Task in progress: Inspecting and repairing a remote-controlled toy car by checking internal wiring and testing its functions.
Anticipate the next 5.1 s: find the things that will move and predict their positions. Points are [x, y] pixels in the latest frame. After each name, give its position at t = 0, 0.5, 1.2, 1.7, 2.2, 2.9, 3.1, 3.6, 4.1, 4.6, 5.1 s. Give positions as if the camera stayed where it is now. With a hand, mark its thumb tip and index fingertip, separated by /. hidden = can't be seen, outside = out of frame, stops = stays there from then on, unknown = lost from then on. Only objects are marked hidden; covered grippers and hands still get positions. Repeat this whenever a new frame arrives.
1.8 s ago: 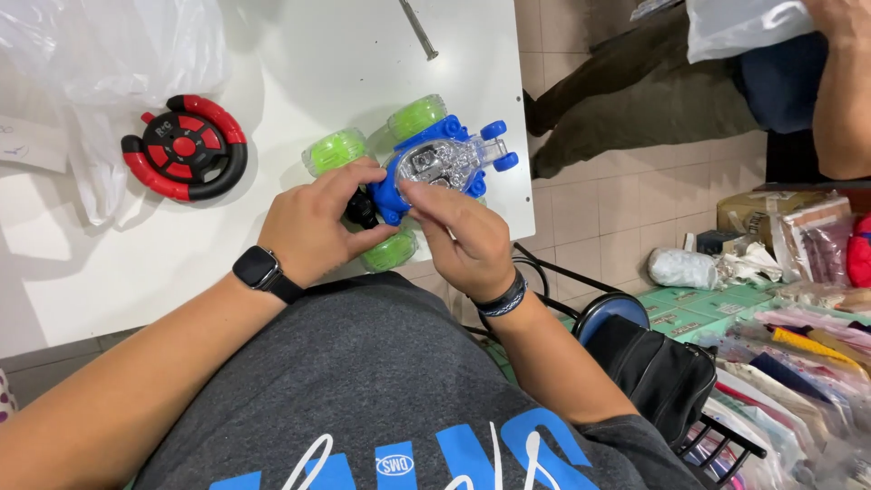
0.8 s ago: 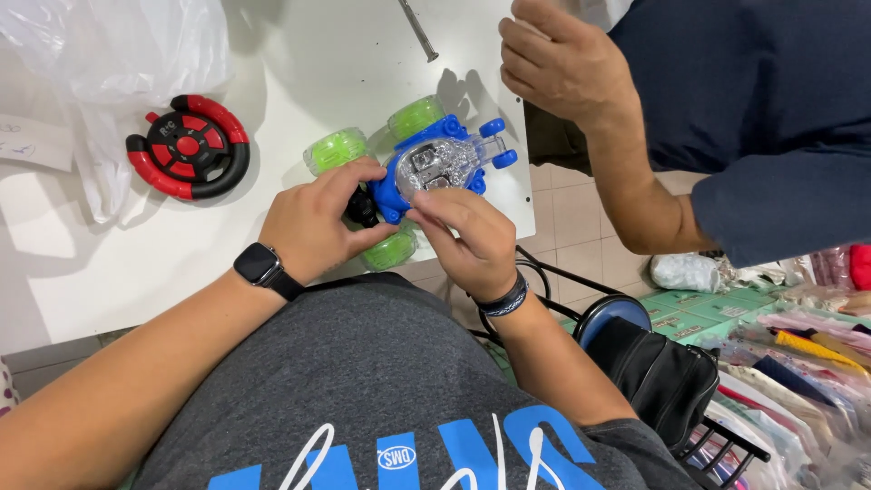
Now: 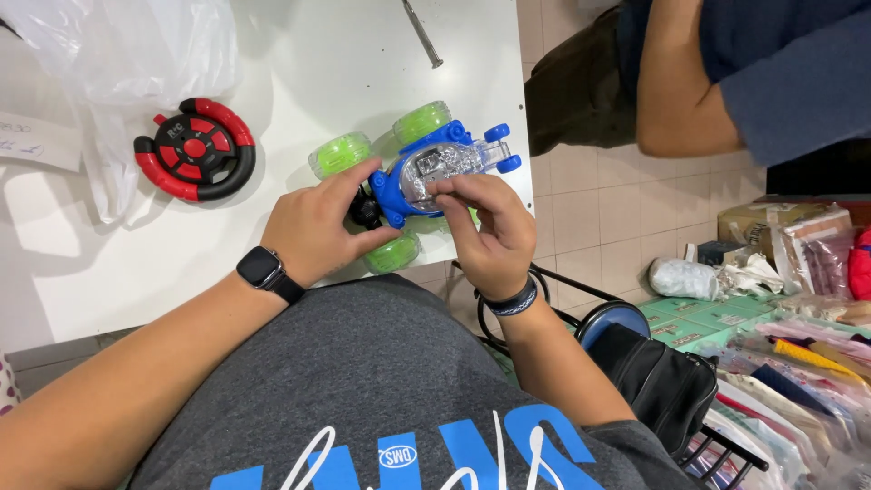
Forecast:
right hand: [442, 195]/[451, 175] [391, 158]/[400, 141] [383, 162]/[390, 146] [384, 164]/[392, 146] [377, 175]/[369, 158] [393, 180]/[384, 150] [391, 180]/[382, 149] [388, 179]/[376, 146] [386, 178]/[373, 147] [390, 173]/[379, 142] [388, 183]/[375, 152]

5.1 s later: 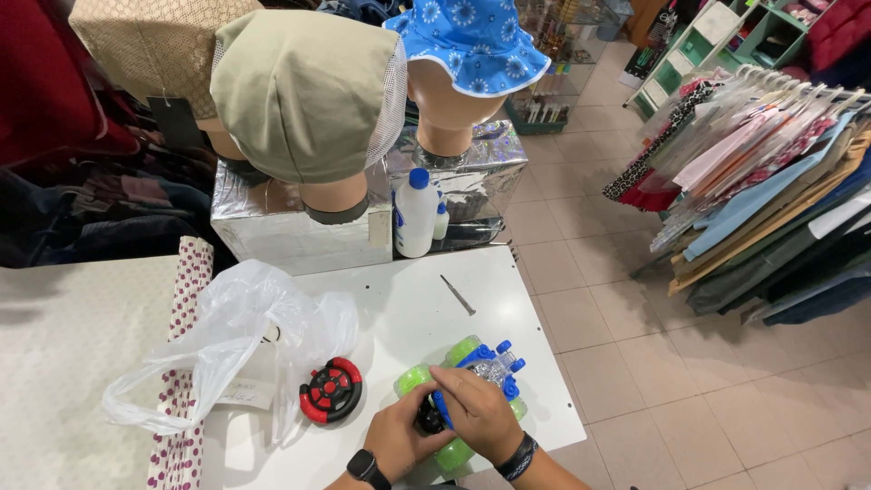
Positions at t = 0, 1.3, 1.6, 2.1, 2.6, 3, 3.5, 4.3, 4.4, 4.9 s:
right hand: [442, 388]/[431, 368] [457, 368]/[456, 355] [450, 366]/[451, 353] [444, 369]/[442, 354] [450, 369]/[447, 354] [448, 369]/[443, 354] [441, 375]/[442, 362] [444, 379]/[428, 368] [442, 383]/[430, 373] [460, 373]/[443, 360]

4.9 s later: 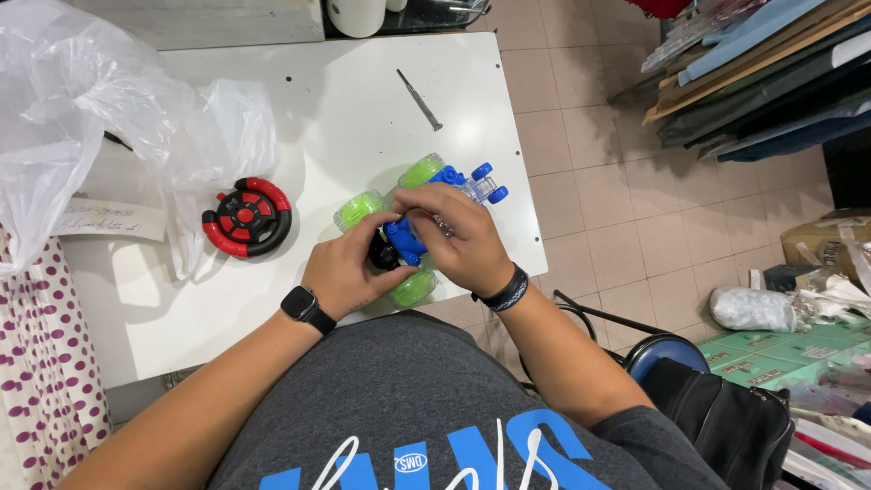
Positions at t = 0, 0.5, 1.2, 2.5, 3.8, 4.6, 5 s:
black toy car chassis with green wheels: [404, 231] [416, 231] [418, 231] [412, 223] [413, 226] [427, 232] [436, 241]
blue toy car cover with clear dome: [438, 212] [446, 214] [446, 213] [447, 221] [418, 207] [398, 196] [425, 200]
left hand: [414, 272]/[395, 217] [418, 268]/[401, 216] [420, 268]/[402, 215] [454, 266]/[431, 183] [436, 258]/[404, 163] [414, 246]/[385, 165] unknown
right hand: [420, 208]/[398, 192] [488, 196]/[511, 166] [477, 194]/[488, 211] [464, 221]/[479, 213] [483, 223]/[466, 208] [465, 258]/[456, 217] [444, 269]/[430, 252]

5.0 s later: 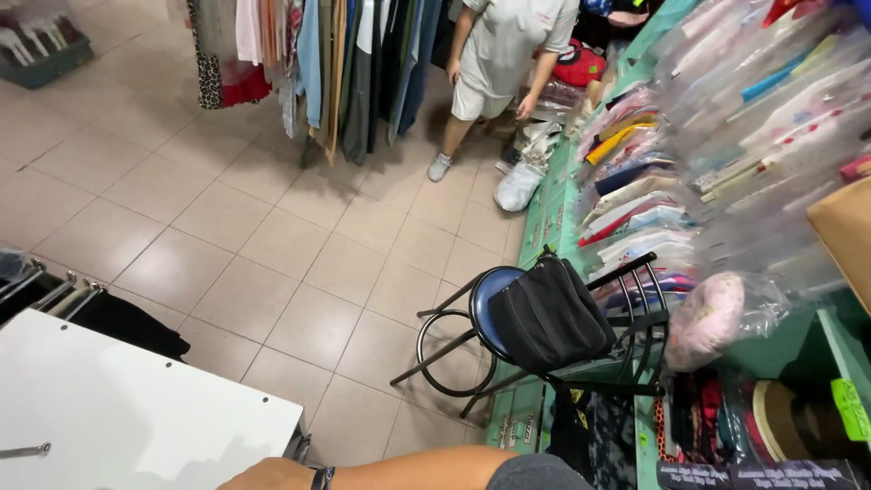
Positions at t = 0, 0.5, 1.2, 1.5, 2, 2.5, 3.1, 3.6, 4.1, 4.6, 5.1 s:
blue toy car cover with clear dome: outside outside outside outside outside outside outside outside outside outside [139, 487]
small thin metal screwdriver: hidden hidden [204, 487] [167, 458] hidden hidden outside [124, 462] hidden hidden hidden
right hand: outside outside outside/[150, 484] outside/[100, 443] outside/[97, 487] [128, 468]/[102, 471] [97, 488]/outside outside [98, 486]/outside [129, 462]/[109, 482] [130, 456]/[110, 475]

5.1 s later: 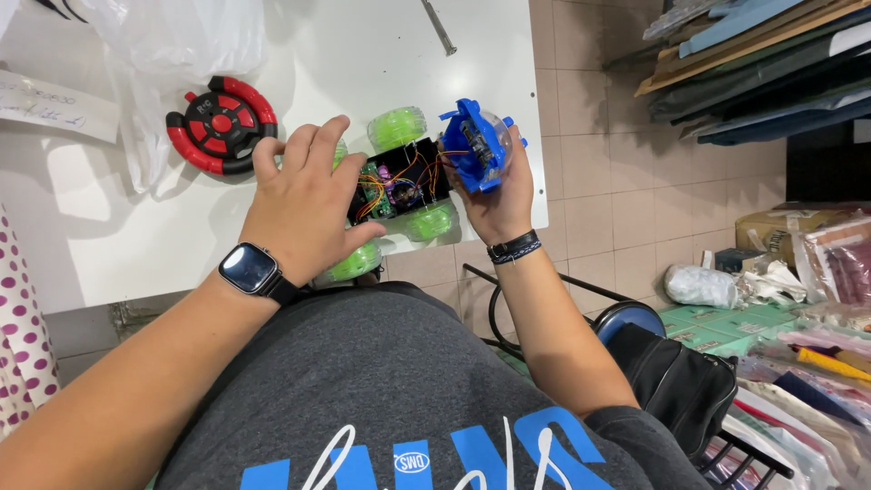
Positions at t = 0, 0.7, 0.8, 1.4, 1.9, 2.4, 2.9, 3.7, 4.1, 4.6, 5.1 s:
blue toy car cover with clear dome: [479, 147] [469, 150] [471, 151] [468, 166] [471, 166] [477, 159] [476, 167] [487, 171] [485, 187] [477, 180] [475, 170]
left hand: [378, 232]/[352, 167] [379, 239]/[357, 165] [376, 239]/[355, 165] [374, 234]/[349, 167] [386, 223]/[363, 162] [415, 204]/[400, 167] [427, 193]/[402, 163] [420, 189]/[394, 174] [421, 180]/[394, 173] [418, 180]/[393, 175] [417, 192]/[392, 170]
right hand: [513, 126]/[471, 118] [494, 127]/[492, 129] [495, 127]/[493, 123] [493, 137]/[486, 133] [479, 156]/[477, 140] [502, 157]/[488, 141] [501, 155]/[483, 144] [465, 189]/[484, 158] [463, 180]/[480, 157] [476, 165]/[475, 155] [481, 161]/[474, 152]

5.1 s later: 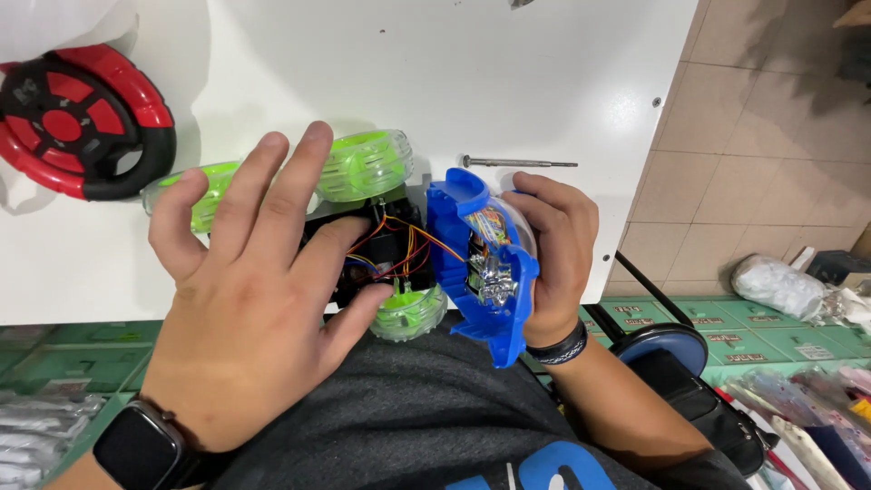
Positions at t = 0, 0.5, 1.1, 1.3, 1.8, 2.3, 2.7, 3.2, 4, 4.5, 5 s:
black toy car chassis with green wheels: [333, 256] [309, 253] stops
blue toy car cover with clear dome: [485, 265] [480, 267] [463, 289] [459, 287] [441, 294] [436, 303] stops
red and black steering-wheel remote control: [75, 125] [75, 125] [75, 125] [79, 123] [71, 141] [74, 207] outside outside outside outside outside
left hand: [381, 279]/[346, 237] [219, 299]/[151, 209] [137, 255]/[93, 218] [139, 199]/[11, 97] [53, 185]/outside [49, 243]/[30, 197] outside outside/[133, 456] outside outside outside
right hand: [505, 240]/[506, 202] [489, 230]/[501, 195] [495, 284]/[518, 189] [499, 278]/[520, 178] [504, 284]/[537, 178] [648, 300]/[638, 229] outside outside/[214, 436] outside outside outside

